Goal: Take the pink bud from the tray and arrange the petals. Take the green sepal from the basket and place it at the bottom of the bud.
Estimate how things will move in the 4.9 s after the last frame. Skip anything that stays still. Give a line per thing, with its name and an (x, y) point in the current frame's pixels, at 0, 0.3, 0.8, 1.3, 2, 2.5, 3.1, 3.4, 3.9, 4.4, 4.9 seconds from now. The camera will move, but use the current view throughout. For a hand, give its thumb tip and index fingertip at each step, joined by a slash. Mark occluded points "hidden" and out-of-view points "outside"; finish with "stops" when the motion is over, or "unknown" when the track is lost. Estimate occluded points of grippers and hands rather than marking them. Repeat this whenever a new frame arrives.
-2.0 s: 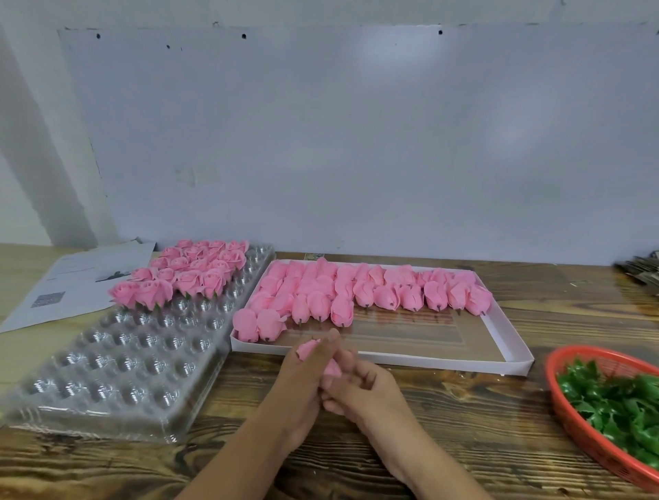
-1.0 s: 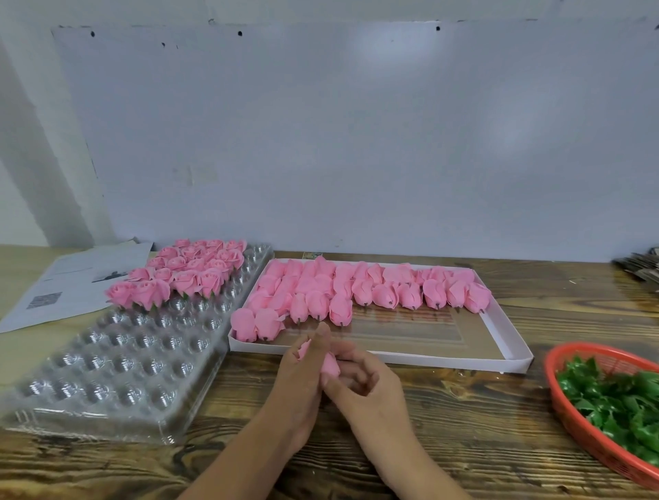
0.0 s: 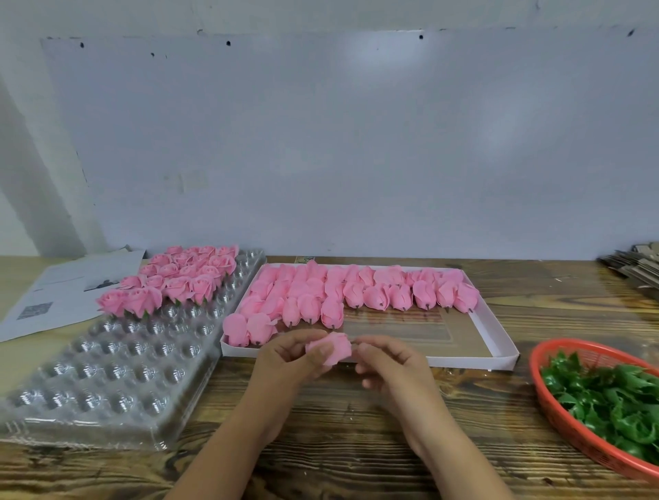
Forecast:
pink rose bud: (329, 348) (332, 352) (334, 354) (338, 359) (335, 354) (334, 355) (335, 356) (335, 355) (333, 353) (336, 355) (341, 362)
green sepal: hidden hidden hidden hidden hidden hidden (581, 360) (597, 351) (456, 326) (381, 348) (367, 352)
left hand: (338, 345)/(334, 334) (339, 351)/(338, 337) (340, 350)/(342, 338) (341, 357)/(343, 340) (339, 362)/(342, 338) (336, 362)/(340, 338) (338, 361)/(341, 339) (339, 362)/(342, 339) (341, 357)/(339, 334) (339, 360)/(341, 336) (345, 366)/(349, 342)
right hand: (356, 345)/(349, 336) (350, 348)/(345, 335) (349, 350)/(347, 337) (357, 350)/(347, 346) (377, 343)/(370, 334) (567, 359)/(564, 357) (571, 346)/(596, 369) (599, 360)/(605, 353) (455, 324)/(444, 317) (386, 339)/(372, 330) (368, 352)/(358, 338)

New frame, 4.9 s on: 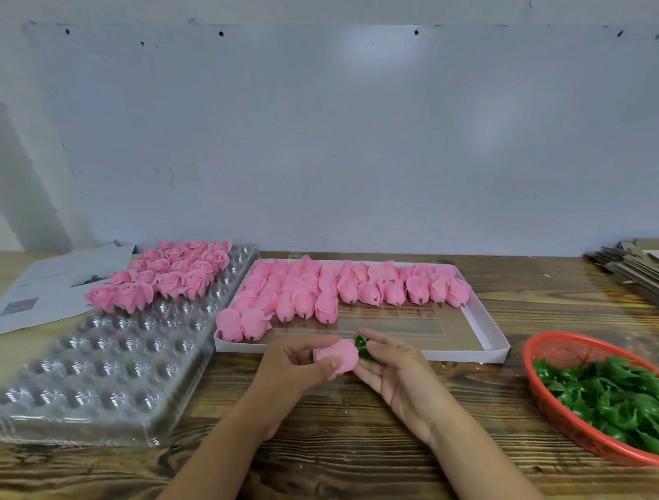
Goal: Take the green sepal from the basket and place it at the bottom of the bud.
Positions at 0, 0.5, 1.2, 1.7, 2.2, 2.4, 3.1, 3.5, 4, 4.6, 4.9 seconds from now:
green sepal: (362, 346) (360, 345) (356, 341) (353, 342) (347, 348) (347, 350) (346, 367) (348, 365) (353, 362) (351, 371) (350, 376)
left hand: (341, 360)/(345, 336) (343, 363)/(343, 340) (336, 357)/(335, 334) (337, 356)/(337, 334) (338, 356)/(340, 336) (339, 359)/(341, 340) (343, 375)/(343, 349) (344, 373)/(343, 349) (348, 365)/(345, 335) (332, 347)/(335, 335) (343, 356)/(343, 335)
right hand: (363, 346)/(353, 332) (363, 343)/(352, 337) (355, 349)/(356, 333) (352, 351)/(352, 331) (356, 350)/(348, 343) (355, 351)/(348, 346) (354, 364)/(347, 372) (355, 366)/(350, 369) (348, 365)/(344, 349) (342, 371)/(335, 347) (331, 381)/(322, 364)

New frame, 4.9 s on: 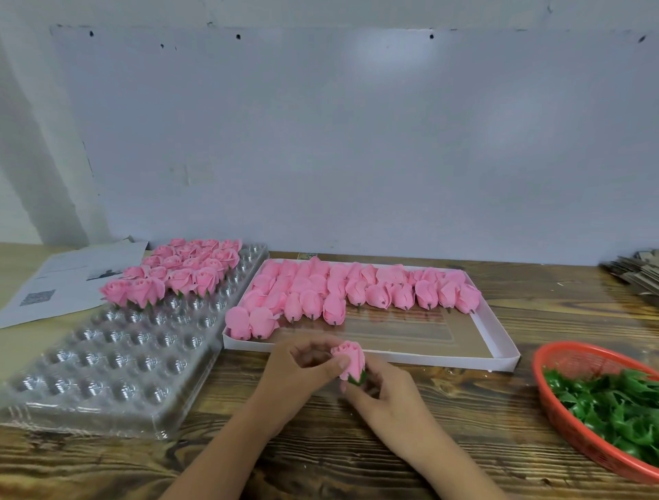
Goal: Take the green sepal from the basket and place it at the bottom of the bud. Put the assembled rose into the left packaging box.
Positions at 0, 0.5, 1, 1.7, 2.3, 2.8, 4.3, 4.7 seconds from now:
pink rose bud: (349, 360) (352, 357) (334, 368) (338, 369) (339, 371) (354, 355) (259, 286) (149, 278)
left hand: (350, 358)/(350, 337) (356, 360)/(353, 330) (368, 368)/(371, 352) (361, 358)/(366, 356) (331, 327)/(361, 336) (366, 356)/(371, 325) (280, 301)/(263, 269) (170, 286)/(153, 269)
right hand: (337, 383)/(329, 365) (336, 378)/(329, 362) (337, 391)/(323, 383) (329, 389)/(325, 371) (324, 391)/(322, 378) (342, 373)/(332, 366) (336, 375)/(348, 341) (354, 364)/(351, 340)

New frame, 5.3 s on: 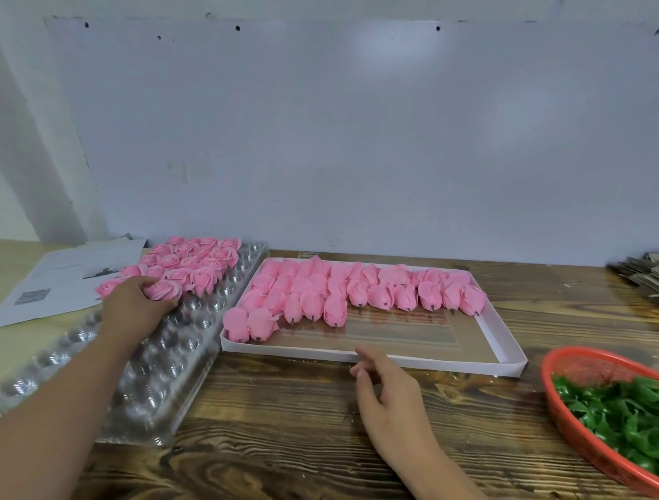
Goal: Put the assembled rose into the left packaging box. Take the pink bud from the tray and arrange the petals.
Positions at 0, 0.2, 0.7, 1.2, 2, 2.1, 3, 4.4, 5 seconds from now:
pink rose bud: (335, 311) (335, 311) (335, 311) (335, 311) (335, 311) (335, 311) (334, 312) (340, 363) (320, 355)
left hand: (181, 301)/(160, 283) (180, 302)/(159, 282) (177, 302)/(154, 281) (176, 303)/(157, 284) (273, 305)/(272, 296) (302, 320)/(301, 317) (295, 351)/(307, 338) (365, 367)/(377, 353) (353, 347)/(368, 347)
right hand: (359, 371)/(350, 345) (358, 372)/(348, 347) (362, 373)/(348, 351) (361, 372)/(347, 351) (362, 377)/(351, 363) (362, 377)/(351, 362) (337, 317)/(352, 324) (337, 385)/(324, 376) (323, 395)/(319, 364)

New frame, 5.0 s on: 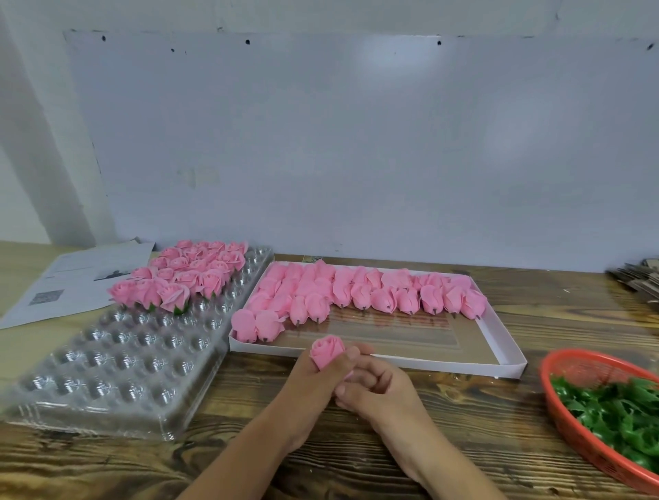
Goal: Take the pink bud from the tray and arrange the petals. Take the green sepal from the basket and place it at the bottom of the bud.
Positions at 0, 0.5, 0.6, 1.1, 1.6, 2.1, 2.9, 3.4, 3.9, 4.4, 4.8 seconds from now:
pink rose bud: (327, 353) (331, 371) (331, 370) (332, 366) (326, 364) (336, 361) (359, 371) (357, 374) (355, 369) stops
left hand: (359, 345)/(373, 347) (362, 349)/(375, 359) (362, 347)/(374, 360) (368, 348)/(379, 362) (358, 343)/(374, 350) (363, 338)/(377, 339) (367, 384)/(371, 356) (363, 383)/(365, 358) (361, 377)/(360, 354) (357, 371)/(355, 349) (356, 372)/(354, 351)
right hand: (330, 391)/(326, 362) (340, 392)/(323, 388) (339, 393)/(321, 385) (337, 388)/(323, 387) (334, 368)/(323, 376) (348, 365)/(334, 357) (362, 361)/(354, 363) (361, 360)/(353, 368) (367, 347)/(352, 372) (564, 370)/(554, 371) (562, 379)/(568, 392)

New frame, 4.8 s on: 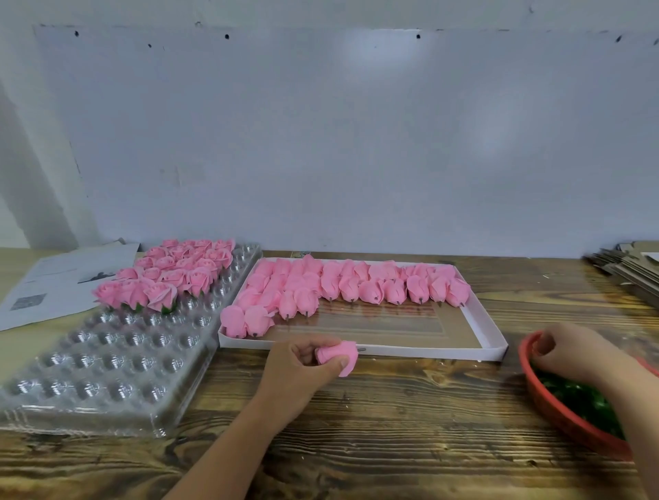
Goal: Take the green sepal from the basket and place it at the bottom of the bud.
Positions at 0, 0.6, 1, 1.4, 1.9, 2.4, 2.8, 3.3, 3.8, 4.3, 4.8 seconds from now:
green sepal: hidden (566, 345) (586, 341) (581, 350) (595, 354) (598, 348) (600, 353) (602, 358) (632, 334) (597, 320) (396, 328)
right hand: (540, 360)/(546, 372) (575, 353)/(574, 344) (596, 352)/(589, 353) (588, 357)/(586, 356) (589, 366)/(576, 351) (550, 345)/(582, 361) (569, 336)/(587, 361) (582, 371)/(580, 357) (610, 358)/(621, 347) (573, 333)/(577, 319) (400, 321)/(395, 321)

